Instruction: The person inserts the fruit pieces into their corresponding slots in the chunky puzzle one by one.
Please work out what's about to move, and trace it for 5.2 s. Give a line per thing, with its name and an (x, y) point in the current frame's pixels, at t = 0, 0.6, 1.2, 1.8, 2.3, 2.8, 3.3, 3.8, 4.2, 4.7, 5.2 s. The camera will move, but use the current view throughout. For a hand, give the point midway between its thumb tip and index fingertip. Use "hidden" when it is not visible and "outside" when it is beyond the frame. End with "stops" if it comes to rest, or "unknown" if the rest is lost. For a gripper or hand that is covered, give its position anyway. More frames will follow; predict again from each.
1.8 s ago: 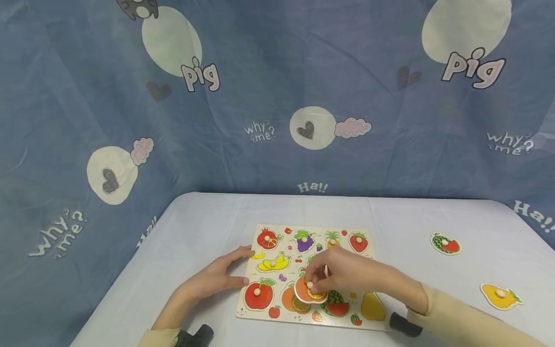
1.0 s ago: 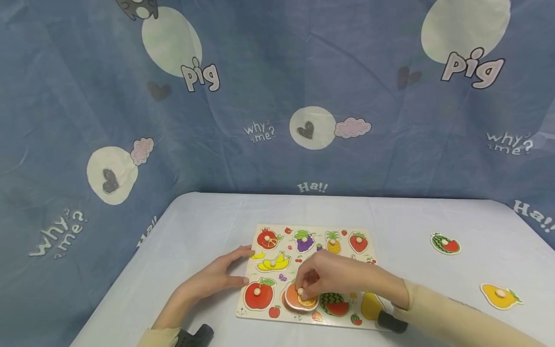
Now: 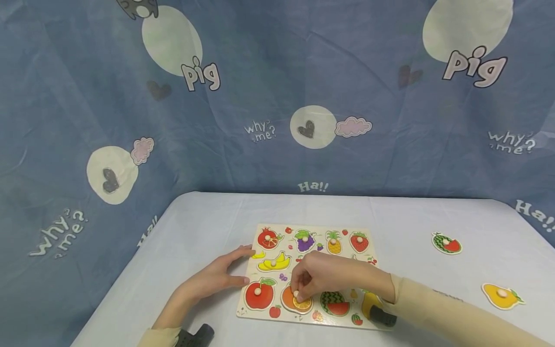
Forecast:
right hand: (289, 296) (291, 293) (304, 278) (325, 269) (350, 263) (376, 254) (400, 245) (416, 237) (425, 233) (429, 233) (432, 237)

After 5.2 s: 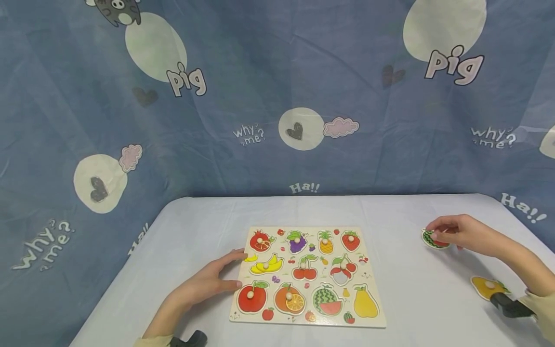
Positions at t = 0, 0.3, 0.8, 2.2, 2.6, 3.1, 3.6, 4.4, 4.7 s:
watermelon puzzle piece: (436, 238) (436, 238) (436, 238) (435, 238) (434, 239) (431, 243) (426, 247) (415, 253) (411, 255)
right hand: (420, 234) (420, 235) (421, 237) (423, 239) (422, 239) (418, 243) (413, 247) (401, 251) (397, 254)

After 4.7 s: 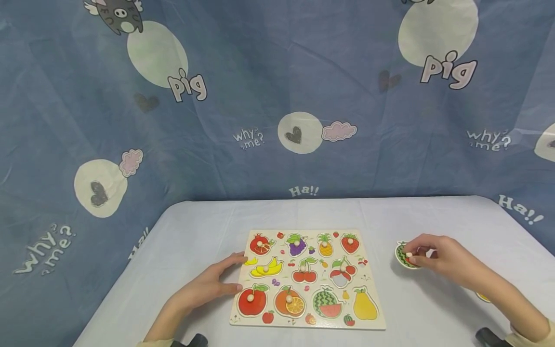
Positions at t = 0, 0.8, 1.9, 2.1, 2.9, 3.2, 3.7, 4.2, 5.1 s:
watermelon puzzle piece: (409, 255) (397, 262) (374, 277) (370, 281) (353, 287) (348, 291) (337, 297) (330, 302) (327, 303)
right hand: (396, 256) (384, 263) (363, 279) (358, 282) (341, 288) (336, 291) (326, 296) (318, 300) (315, 303)

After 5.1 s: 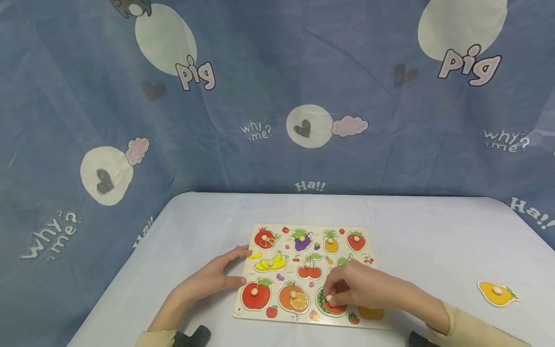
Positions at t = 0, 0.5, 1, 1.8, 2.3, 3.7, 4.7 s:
right hand: (319, 301) (319, 300) (322, 300) (353, 297) (372, 305) (440, 317) (479, 294)

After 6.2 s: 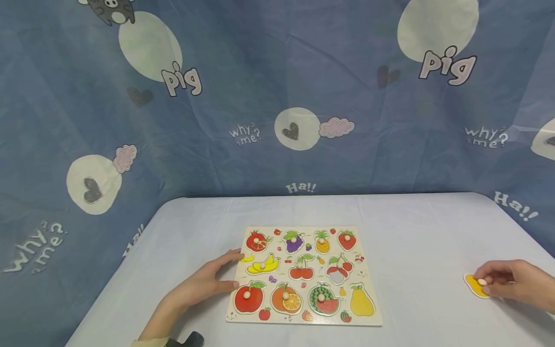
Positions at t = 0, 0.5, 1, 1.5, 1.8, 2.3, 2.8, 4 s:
yellow pear puzzle piece: (482, 284) (482, 284) (477, 283) (464, 277) (455, 272) (442, 270) (432, 269) (407, 272)
right hand: (467, 283) (466, 283) (462, 280) (452, 275) (442, 270) (428, 268) (418, 268) (394, 271)

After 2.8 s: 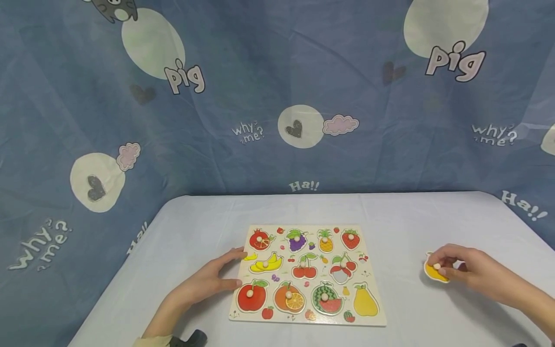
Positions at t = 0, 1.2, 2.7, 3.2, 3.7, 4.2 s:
yellow pear puzzle piece: (438, 270) (412, 273) (381, 287) (374, 294) (369, 300) hidden
right hand: (423, 268) (398, 272) (369, 287) (362, 293) (357, 298) unknown

